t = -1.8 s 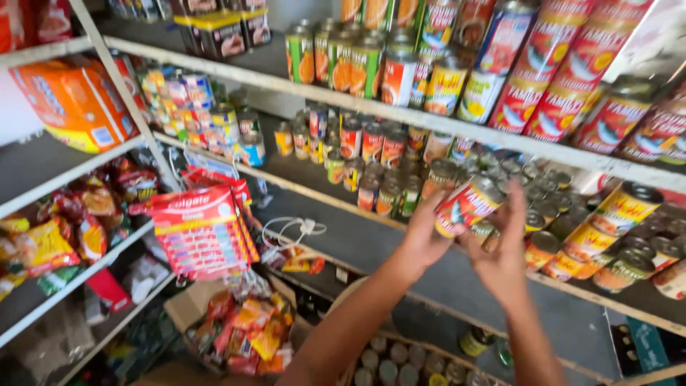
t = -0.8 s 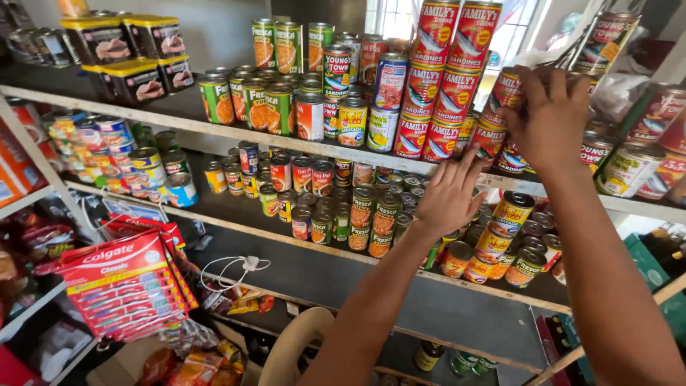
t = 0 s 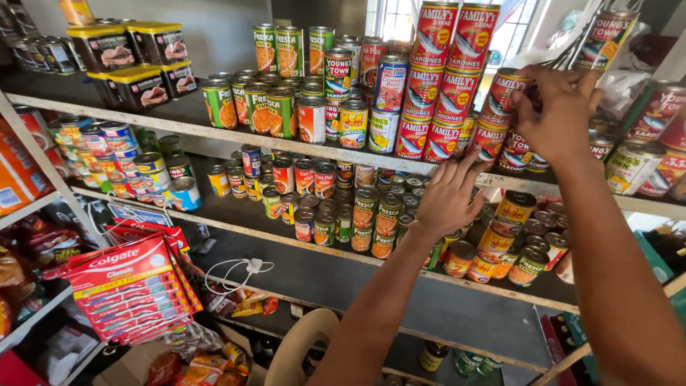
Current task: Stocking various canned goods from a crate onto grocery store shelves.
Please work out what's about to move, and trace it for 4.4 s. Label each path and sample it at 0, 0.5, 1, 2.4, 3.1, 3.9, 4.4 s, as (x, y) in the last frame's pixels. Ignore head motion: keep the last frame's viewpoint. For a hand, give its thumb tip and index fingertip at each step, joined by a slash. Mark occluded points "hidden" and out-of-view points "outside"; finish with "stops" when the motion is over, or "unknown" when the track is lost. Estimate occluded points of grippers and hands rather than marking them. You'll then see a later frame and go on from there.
left hand: (482, 190)/(481, 161) (478, 191)/(479, 160) (472, 191)/(472, 153) (474, 194)/(471, 177) (470, 195)/(472, 177) outside outside
right hand: (523, 101)/(529, 86) (524, 130)/(526, 90) (506, 159)/(506, 146) (490, 158)/(498, 148) (496, 158)/(513, 152) outside outside

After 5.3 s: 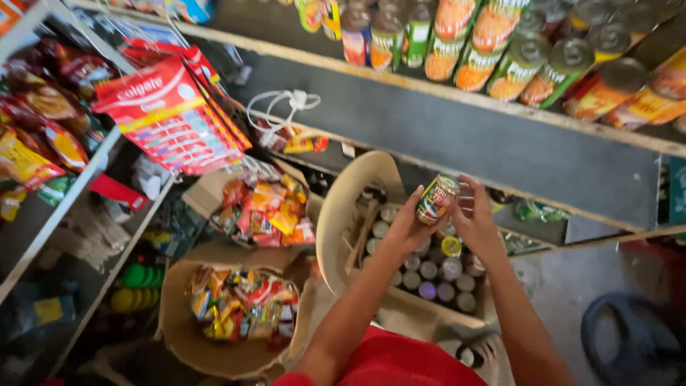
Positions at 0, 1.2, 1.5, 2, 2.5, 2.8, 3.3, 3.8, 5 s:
green Young's Town can: (437, 199) outside hidden hidden hidden hidden hidden hidden hidden
left hand: (420, 187)/(438, 188) outside outside outside outside outside (467, 44)/outside (397, 260)/(400, 249) (395, 219)/(408, 222)
right hand: (446, 201)/(460, 177) outside unknown

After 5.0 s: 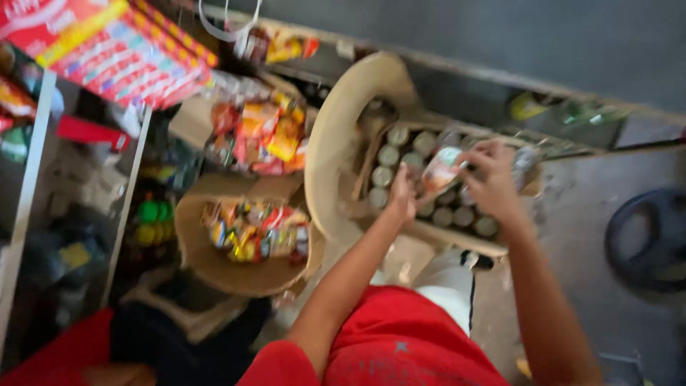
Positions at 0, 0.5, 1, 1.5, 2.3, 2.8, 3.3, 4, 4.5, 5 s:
white can with green lid: (443, 169) (590, 93) outside outside outside outside hidden hidden hidden hidden
green Mega can with yellow lid: (478, 189) (478, 189) (478, 189) (478, 189) (478, 189) (478, 189) (478, 189) (478, 189) (422, 193) (451, 99)
left hand: (405, 165)/(421, 168) (540, 80)/(562, 87) outside outside outside (649, 111)/outside (426, 224)/(430, 204) (421, 217)/(412, 195) (419, 168)/(428, 171) (448, 62)/(448, 24)
right hand: (457, 173)/(459, 162) (578, 116)/(642, 60) outside outside outside outside (459, 207)/(455, 190) (436, 197)/(431, 177) (416, 192)/(426, 169) (440, 89)/(468, 25)

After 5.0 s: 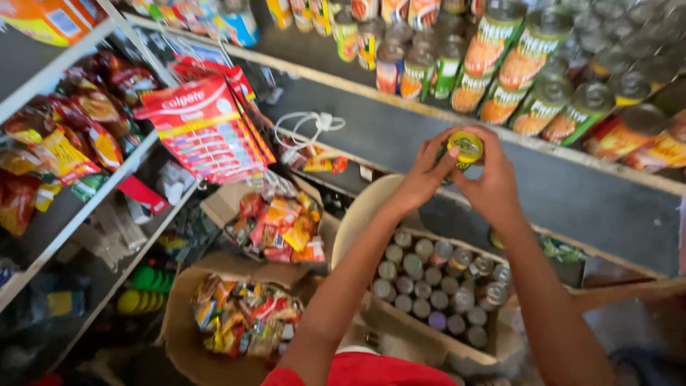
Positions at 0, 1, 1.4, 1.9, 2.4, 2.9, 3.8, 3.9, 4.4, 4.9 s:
green Mega can with yellow lid: (463, 150) (413, 24) (412, 19) (411, 18) (414, 17) (415, 20) hidden hidden hidden hidden
white can with green lid: (419, 245) (419, 245) (419, 245) (419, 245) (419, 245) (419, 245) (419, 245) (419, 245) (419, 245) (421, 263)
left hand: (455, 153)/(455, 131) (408, 96)/(395, 52) (410, 96)/(395, 52) (411, 99)/(393, 50) (404, 101)/(392, 51) (404, 101)/(393, 52) (410, 236)/(412, 208) (413, 263)/(416, 241) (409, 275)/(410, 268) (401, 267)/(401, 262)
right hand: (449, 168)/(469, 130) (406, 39)/outside (406, 37)/outside (403, 49)/outside (403, 61)/outside (404, 63)/outside (418, 235)/(423, 207) (418, 256)/(421, 230) (421, 272)/(419, 263) (430, 265)/(431, 257)

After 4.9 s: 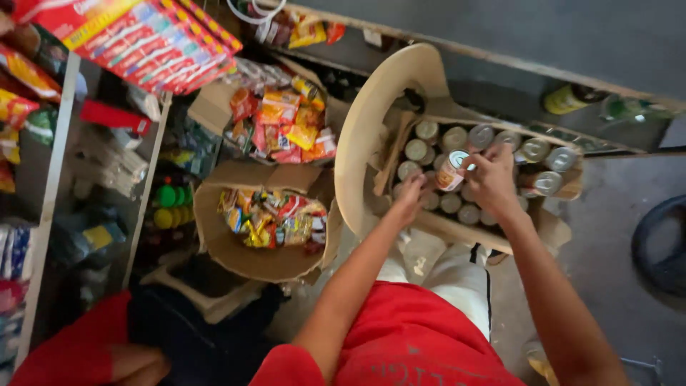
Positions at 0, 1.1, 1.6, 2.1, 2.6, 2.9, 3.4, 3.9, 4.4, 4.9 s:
white can with green lid: (452, 172) outside outside outside stops
green Young's Town can: (417, 150) (417, 150) (417, 150) (417, 150) (417, 150) (417, 150) (417, 150) (463, 144) outside outside
left hand: (426, 175)/(425, 167) outside outside outside (478, 134)/(483, 122) (428, 164)/(428, 157) (438, 177)/(435, 163) (439, 137)/(442, 131) outside (674, 46)/outside
right hand: (463, 173)/(465, 164) outside outside outside (494, 143)/(498, 128) (468, 202)/(462, 189) (448, 154)/(455, 150) (482, 149)/(465, 151) (663, 16)/outside outside

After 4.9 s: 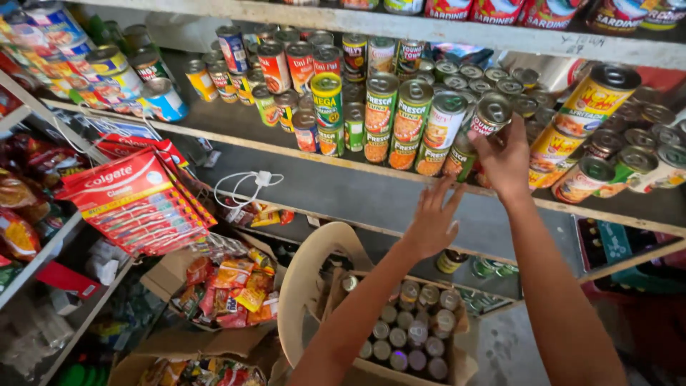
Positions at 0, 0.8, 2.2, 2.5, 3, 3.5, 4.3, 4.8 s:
green Young's Town can: (486, 118) (483, 120) hidden hidden hidden (505, 125) stops
red Young's Town can: hidden hidden (423, 341) (403, 328) (424, 278) (525, 170) (536, 144) (542, 143)
left hand: (459, 225)/(461, 182) (451, 228)/(463, 189) (388, 373)/(384, 354) (383, 322)/(383, 319) (400, 267)/(422, 274) (488, 209)/(492, 189) (516, 206)/(495, 165) (516, 212)/(496, 166)
right hand: (472, 136)/(495, 110) (469, 137)/(496, 115) (422, 357)/(418, 326) (414, 318)/(423, 307) (421, 291)/(429, 262) (512, 187)/(552, 150) (527, 165)/(547, 135) (527, 165)/(553, 139)

